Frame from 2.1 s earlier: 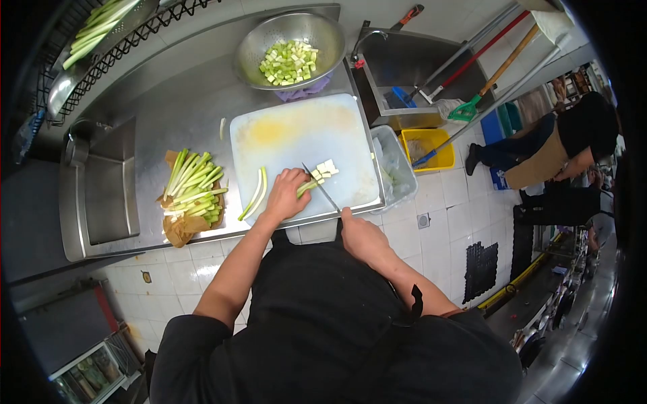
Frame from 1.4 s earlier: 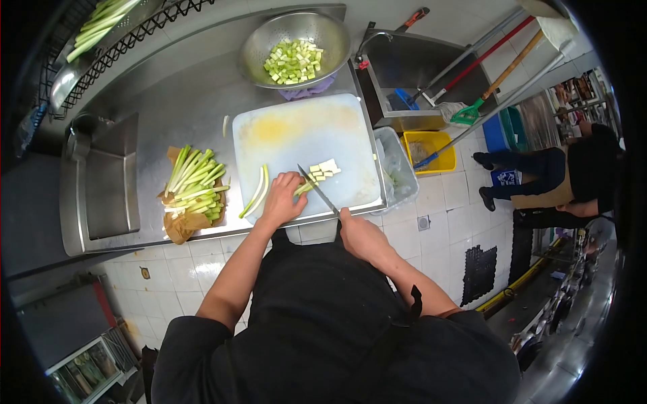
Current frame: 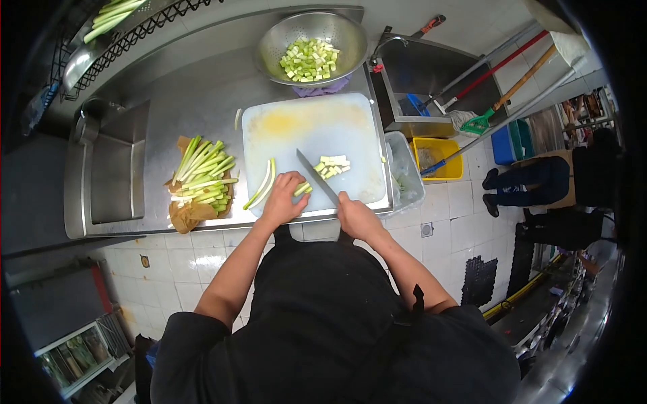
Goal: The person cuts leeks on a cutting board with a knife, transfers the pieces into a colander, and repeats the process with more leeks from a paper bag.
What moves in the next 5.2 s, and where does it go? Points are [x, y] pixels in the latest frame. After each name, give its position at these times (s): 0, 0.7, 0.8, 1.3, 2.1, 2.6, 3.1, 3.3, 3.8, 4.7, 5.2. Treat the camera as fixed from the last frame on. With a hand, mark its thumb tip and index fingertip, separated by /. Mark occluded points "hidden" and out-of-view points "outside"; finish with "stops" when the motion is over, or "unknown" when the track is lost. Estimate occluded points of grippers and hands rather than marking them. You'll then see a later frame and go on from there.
large kitchen knife: [322, 182] [328, 184] [327, 188] [318, 170] [311, 178] [365, 171] [369, 159] [382, 167] [441, 197] [359, 187] [346, 146]
bunch of leek stalks: [301, 189] [311, 176] [310, 177] [306, 176] [303, 180] [303, 184] [312, 185] [325, 189] [423, 180] hidden hidden
chopped leek pieces: [333, 166] [333, 166] [333, 166] [333, 166] [333, 166] [333, 166] [333, 166] [333, 166] [333, 166] [352, 155] [336, 100]
left hand: [305, 191]/[303, 181] [308, 179]/[308, 170] [308, 179]/[307, 170] [307, 180]/[304, 170] [301, 180]/[300, 171] [308, 185]/[305, 176] [312, 197]/[314, 192] [329, 199]/[330, 197] [422, 181]/[420, 174] [363, 153]/[347, 140] [347, 94]/[340, 87]
right hand: [343, 208]/[345, 203] [353, 217]/[353, 211] [353, 222]/[352, 215] [341, 205]/[339, 195] [332, 206]/[332, 199] [369, 193]/[373, 192] [378, 185]/[381, 182] [387, 186]/[390, 185] [437, 215]/[437, 218] [364, 193]/[366, 199] [347, 156]/[351, 164]

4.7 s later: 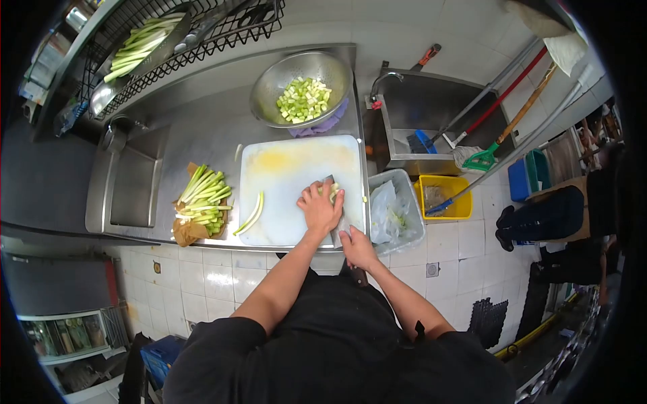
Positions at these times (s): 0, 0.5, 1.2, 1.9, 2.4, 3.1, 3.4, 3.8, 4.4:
large kitchen knife: [337, 224] [316, 186] [362, 211] [347, 182] [344, 183] [413, 250] [367, 224] [331, 215] [333, 213]
chopped leek pieces: [330, 193] [304, 143] hidden hidden hidden hidden hidden hidden hidden
curved leek strips: [254, 214] [254, 214] [254, 214] [254, 214] [269, 207] [368, 191] hidden hidden hidden
left hand: [343, 192]/[330, 178] [317, 136]/[313, 129] [327, 193]/[336, 188] [298, 95]/[296, 92] [269, 218]/[265, 211] [370, 179]/[369, 176] [236, 146]/[236, 143] [311, 170]/[314, 167] [203, 191]/[197, 174]
right hand: [340, 230]/[344, 237] [314, 195]/[321, 203] [358, 227]/[362, 234] [352, 213]/[356, 209] [348, 213]/[354, 209] [405, 265]/[407, 268] [363, 248]/[367, 252] [332, 234]/[340, 233] [335, 233]/[344, 231]

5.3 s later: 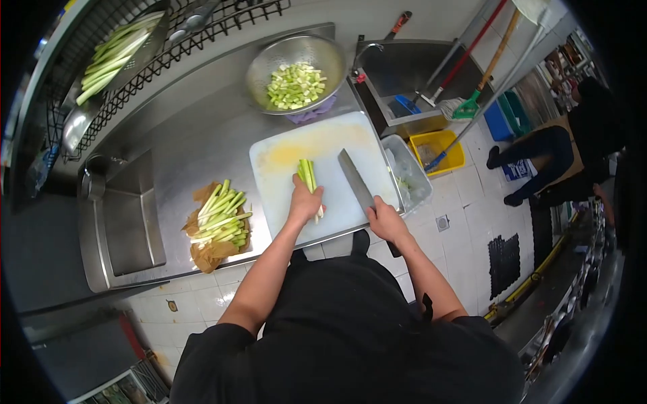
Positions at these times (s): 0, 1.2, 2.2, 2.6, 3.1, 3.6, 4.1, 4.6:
large kitchen knife: [359, 186] [359, 188] [345, 195] [354, 187] [357, 199] [357, 187] [394, 178] [358, 190]
bunch of leek stalks: [308, 185] [328, 198] [323, 204] [334, 193] [328, 198] stops
left hand: [318, 181]/[305, 178] [327, 211]/[326, 201] [325, 210]/[326, 201] [337, 200]/[338, 189] [337, 197]/[340, 185] [338, 197]/[340, 186] [329, 203]/[329, 189] [330, 203]/[333, 190]
right hand: [368, 207]/[375, 204] [368, 214]/[374, 212] [361, 220]/[364, 218] [369, 214]/[373, 211] [376, 226]/[380, 222] [373, 214]/[375, 209] [395, 210]/[401, 204] [375, 219]/[380, 213]

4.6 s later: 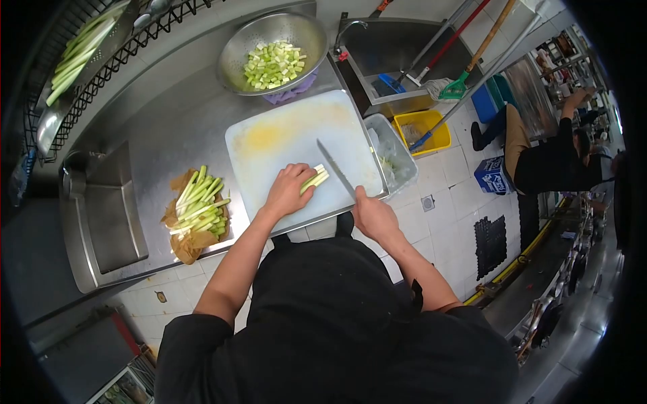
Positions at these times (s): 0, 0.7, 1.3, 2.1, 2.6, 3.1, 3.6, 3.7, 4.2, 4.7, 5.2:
large kitchen knife: [340, 173] [319, 179] [318, 188] [311, 188] [307, 192] [301, 185] [300, 198] [299, 198] [290, 188] [318, 181] [346, 174]
bunch of leek stalks: [307, 183] [306, 181] [302, 183] [296, 188] [293, 191] [290, 192] [285, 195] [284, 196] [282, 197] [277, 196] [268, 189]
chopped leek pieces: hidden [306, 170] [306, 170] [306, 170] [306, 170] [306, 170] [306, 170] [306, 170] [306, 170] [306, 170] [322, 161]
left hand: [311, 186]/[314, 172] [308, 185]/[312, 174] [302, 188]/[302, 177] [297, 196]/[293, 183] [296, 195]/[293, 183] [293, 195]/[287, 183] [286, 199]/[283, 189] [286, 199]/[283, 189] [285, 199]/[281, 189] [280, 197]/[275, 186] [328, 161]/[314, 146]
right hand: [358, 203]/[363, 196] [345, 212]/[344, 204] [350, 218]/[347, 210] [345, 219]/[342, 209] [340, 223]/[336, 211] [328, 213]/[330, 205] [331, 226]/[331, 216] [331, 225]/[330, 217] [316, 212]/[316, 204] [336, 207]/[342, 202] [355, 190]/[355, 189]

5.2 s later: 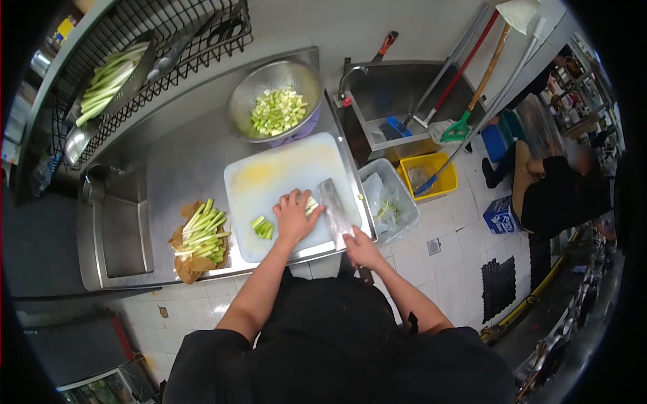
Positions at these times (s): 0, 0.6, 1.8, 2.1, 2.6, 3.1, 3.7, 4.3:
large kitchen knife: [337, 218] [320, 232] [325, 188] [326, 188] [331, 197] [333, 214] [318, 214] [322, 225]
bunch of leek stalks: [263, 227] [263, 227] [275, 232] [292, 226] [288, 234] stops
short leek piece: hidden hidden hidden [290, 212] [285, 206] [313, 210] [316, 207] [314, 204]
left hand: [319, 206]/[307, 191] [307, 190]/[303, 185] [283, 234]/[274, 221] [290, 218]/[287, 214] [279, 205]/[278, 202] [306, 201]/[306, 199] [305, 211]/[308, 205] [282, 227]/[282, 220]
right hand: [343, 234]/[345, 233] [323, 238]/[326, 238] [346, 213]/[345, 205] [347, 213]/[345, 205] [352, 219]/[352, 212] [345, 243]/[350, 239] [337, 242]/[337, 235] [336, 248]/[341, 245]

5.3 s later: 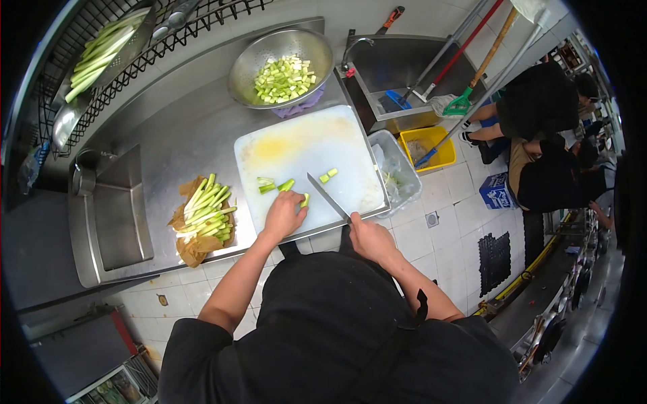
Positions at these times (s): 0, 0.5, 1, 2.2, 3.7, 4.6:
large kitchen knife: [333, 202] [328, 203] [365, 192] [349, 202] [338, 192] [340, 185]
bunch of leek stalks: [286, 186] [286, 186] [286, 186] [286, 186] [291, 188] [299, 180]
left hand: [300, 204]/[300, 196] [310, 196]/[312, 189] [329, 184]/[328, 162] [323, 194]/[325, 165] [287, 190]/[288, 185] [295, 186]/[300, 174]
right hand: [354, 228]/[357, 222] [351, 229]/[352, 222] [371, 212]/[373, 213] [355, 218]/[351, 213] [355, 215]/[360, 211] [354, 207]/[358, 202]

